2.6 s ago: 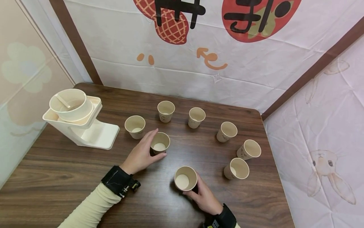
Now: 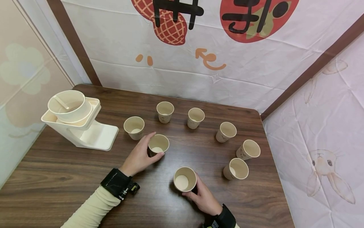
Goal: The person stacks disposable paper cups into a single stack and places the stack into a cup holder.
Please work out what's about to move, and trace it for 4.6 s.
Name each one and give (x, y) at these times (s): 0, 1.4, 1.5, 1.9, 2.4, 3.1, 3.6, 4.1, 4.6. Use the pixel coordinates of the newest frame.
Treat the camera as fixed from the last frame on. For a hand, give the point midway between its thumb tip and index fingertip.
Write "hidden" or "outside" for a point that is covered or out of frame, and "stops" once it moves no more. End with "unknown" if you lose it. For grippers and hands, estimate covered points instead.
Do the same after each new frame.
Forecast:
beige paper cup: (158, 146) (162, 149) (164, 149) (167, 152) (172, 157) (178, 165) (182, 174) (184, 176) (185, 177)
left hand: (152, 143) (157, 146) (158, 146) (162, 149) (167, 154) (173, 162) (178, 171) (180, 174) (181, 174)

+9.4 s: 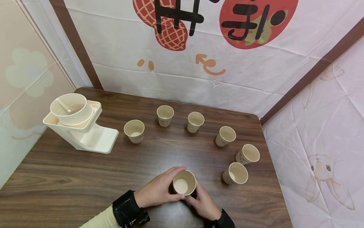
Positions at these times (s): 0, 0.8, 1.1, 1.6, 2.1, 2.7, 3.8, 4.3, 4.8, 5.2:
left hand: (179, 181) (178, 182) (178, 182) (177, 173) (164, 155) (149, 141) (132, 126) (129, 127) (126, 131) (126, 130)

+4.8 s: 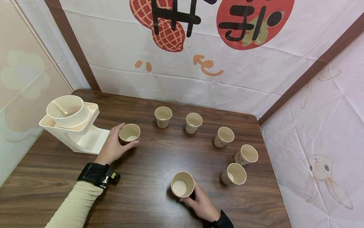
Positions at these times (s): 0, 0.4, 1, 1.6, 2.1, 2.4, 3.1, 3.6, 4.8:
beige paper cup: (130, 135) (129, 135) (130, 135) (130, 136) (131, 138) (132, 139) (134, 142) (140, 144) (155, 157)
left hand: (124, 132) (123, 132) (123, 132) (123, 132) (125, 134) (126, 135) (129, 138) (135, 142) (151, 154)

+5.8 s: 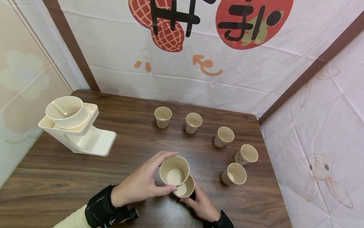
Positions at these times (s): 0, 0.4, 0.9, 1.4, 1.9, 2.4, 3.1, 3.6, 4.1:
beige paper cup: (174, 172) (177, 176) (183, 183) (185, 184) (185, 182) (183, 182) (182, 183) stops
left hand: (171, 170) (175, 174) (180, 181) (181, 183) (181, 180) (180, 179) (179, 182) stops

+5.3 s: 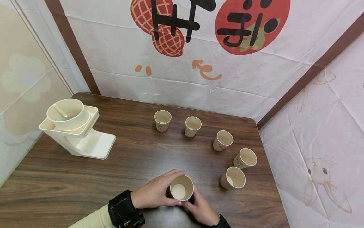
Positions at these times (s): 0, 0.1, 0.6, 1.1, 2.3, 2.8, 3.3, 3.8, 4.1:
left hand: (177, 186) (177, 186) (176, 186) (175, 186) (163, 148) (154, 120) (157, 112) (156, 114) (155, 116)

